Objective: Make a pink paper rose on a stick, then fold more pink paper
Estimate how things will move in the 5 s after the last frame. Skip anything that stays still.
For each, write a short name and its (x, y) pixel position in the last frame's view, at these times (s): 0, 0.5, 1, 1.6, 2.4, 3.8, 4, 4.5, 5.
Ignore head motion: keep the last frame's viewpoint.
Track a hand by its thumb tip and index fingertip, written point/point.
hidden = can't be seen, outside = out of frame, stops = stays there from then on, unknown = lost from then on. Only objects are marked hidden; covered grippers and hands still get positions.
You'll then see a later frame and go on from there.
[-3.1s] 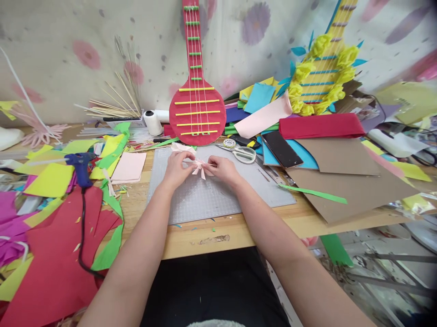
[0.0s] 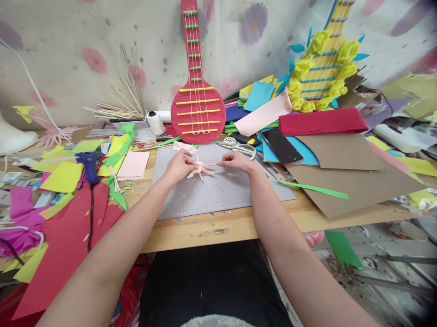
thin wooden stick: (214, 164) (210, 167) (208, 165) (202, 168) (207, 166) hidden hidden hidden hidden
left hand: (200, 168)/(192, 158) (199, 173)/(195, 161) (198, 170)/(195, 160) (199, 170)/(198, 157) (202, 170)/(199, 159) (205, 167)/(202, 166) (204, 167)/(201, 167) (201, 170)/(201, 166) (195, 163)/(196, 161)
right hand: (217, 164)/(225, 168) (213, 166)/(220, 170) (211, 164)/(219, 169) (201, 170)/(201, 171) (204, 167)/(211, 170) (202, 164)/(212, 172) (201, 164)/(210, 173) (202, 166)/(210, 175) (201, 166)/(203, 167)

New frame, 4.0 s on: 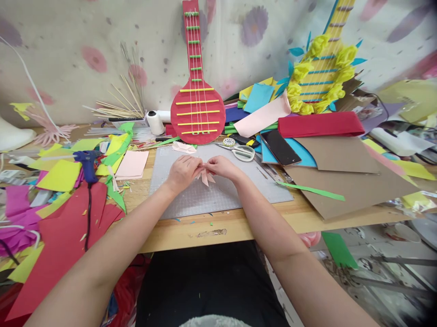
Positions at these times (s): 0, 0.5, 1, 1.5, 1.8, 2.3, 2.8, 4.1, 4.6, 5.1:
pink paper flower: (205, 174) (204, 175) (198, 171) (199, 172) (200, 173) (201, 174) (200, 173) (199, 159) (196, 162) (195, 162)
left hand: (203, 167)/(201, 168) (201, 171)/(200, 167) (194, 164)/(196, 162) (196, 169)/(199, 163) (198, 168)/(199, 161) (197, 168)/(199, 161) (198, 169)/(197, 164) (200, 161)/(197, 161) (196, 163)/(196, 162) (195, 163)/(194, 163)
right hand: (201, 165)/(210, 174) (201, 166)/(209, 176) (200, 167)/(202, 167) (199, 169)/(201, 170) (200, 169)/(201, 171) (200, 169)/(201, 172) (201, 168)/(201, 170) (202, 159)/(202, 161) (201, 160)/(200, 162) (196, 162)/(198, 163)

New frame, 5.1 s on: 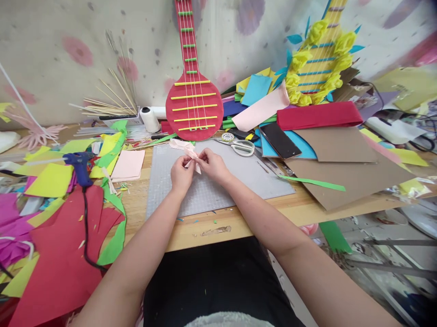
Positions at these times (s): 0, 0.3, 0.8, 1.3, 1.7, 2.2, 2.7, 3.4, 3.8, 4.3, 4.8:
pink paper flower: (194, 159) (193, 160) (193, 161) (191, 154) (193, 149) (189, 151) (196, 152) (198, 151) (198, 153) (190, 153) (189, 154)
left hand: (194, 160)/(193, 160) (193, 160)/(193, 161) (193, 160)/(193, 160) (190, 158)/(183, 157) (190, 153)/(189, 155) (187, 155)/(186, 155) (193, 155)/(192, 155) (196, 155)/(195, 155) (197, 155)/(195, 157) (188, 154)/(187, 157) (183, 153)/(185, 157)
right hand: (195, 160)/(198, 160) (197, 160)/(198, 162) (198, 159)/(199, 161) (196, 158)/(197, 160) (195, 156)/(197, 156) (195, 156)/(203, 147) (195, 157)/(202, 137) (198, 155)/(206, 137) (200, 153)/(208, 139) (194, 160)/(205, 150) (195, 162)/(198, 164)

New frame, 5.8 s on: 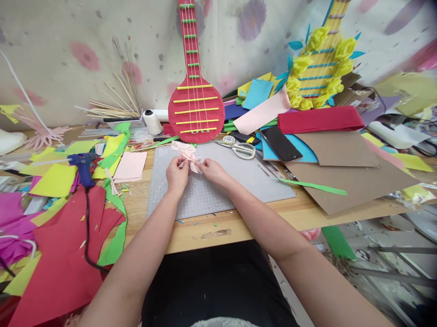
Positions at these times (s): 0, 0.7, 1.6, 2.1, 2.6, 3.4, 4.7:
pink paper flower: (190, 160) (191, 161) (190, 162) (188, 161) (189, 161) (188, 162) (185, 168)
left hand: (188, 161)/(187, 160) (189, 160)/(188, 160) (188, 161)/(188, 162) (188, 157)/(183, 162) (187, 156)/(185, 161) (181, 159)/(181, 163) (182, 160)/(178, 166)
right hand: (197, 163)/(200, 170) (197, 164)/(199, 169) (196, 166)/(197, 169) (195, 165)/(197, 169) (196, 165)/(198, 168) (194, 167)/(197, 169) (191, 170)/(192, 176)

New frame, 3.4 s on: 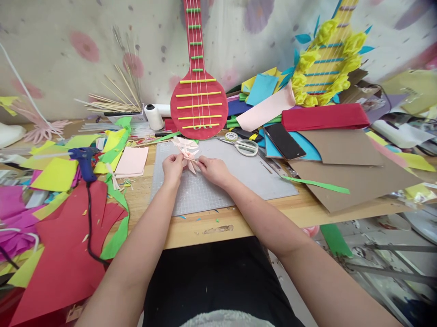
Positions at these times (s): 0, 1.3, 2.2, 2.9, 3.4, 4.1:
left hand: (183, 155)/(183, 159) (184, 156)/(179, 162) (190, 161)/(188, 160) stops

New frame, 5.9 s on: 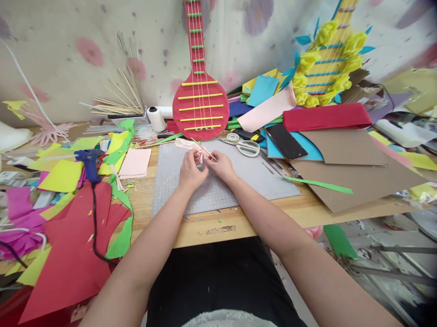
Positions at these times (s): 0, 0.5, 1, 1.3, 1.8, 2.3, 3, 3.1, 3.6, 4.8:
left hand: (205, 166)/(198, 152) (194, 161)/(188, 151) (197, 161)/(190, 152) (200, 162)/(193, 150) (200, 162)/(200, 152) stops
right hand: (205, 158)/(208, 161) (208, 158)/(210, 161) (209, 157)/(207, 154) (202, 160)/(202, 153) (204, 157)/(200, 153) (202, 159)/(199, 153) (204, 160)/(199, 153) (203, 160)/(199, 153) (203, 160)/(200, 154) (205, 160)/(201, 157)

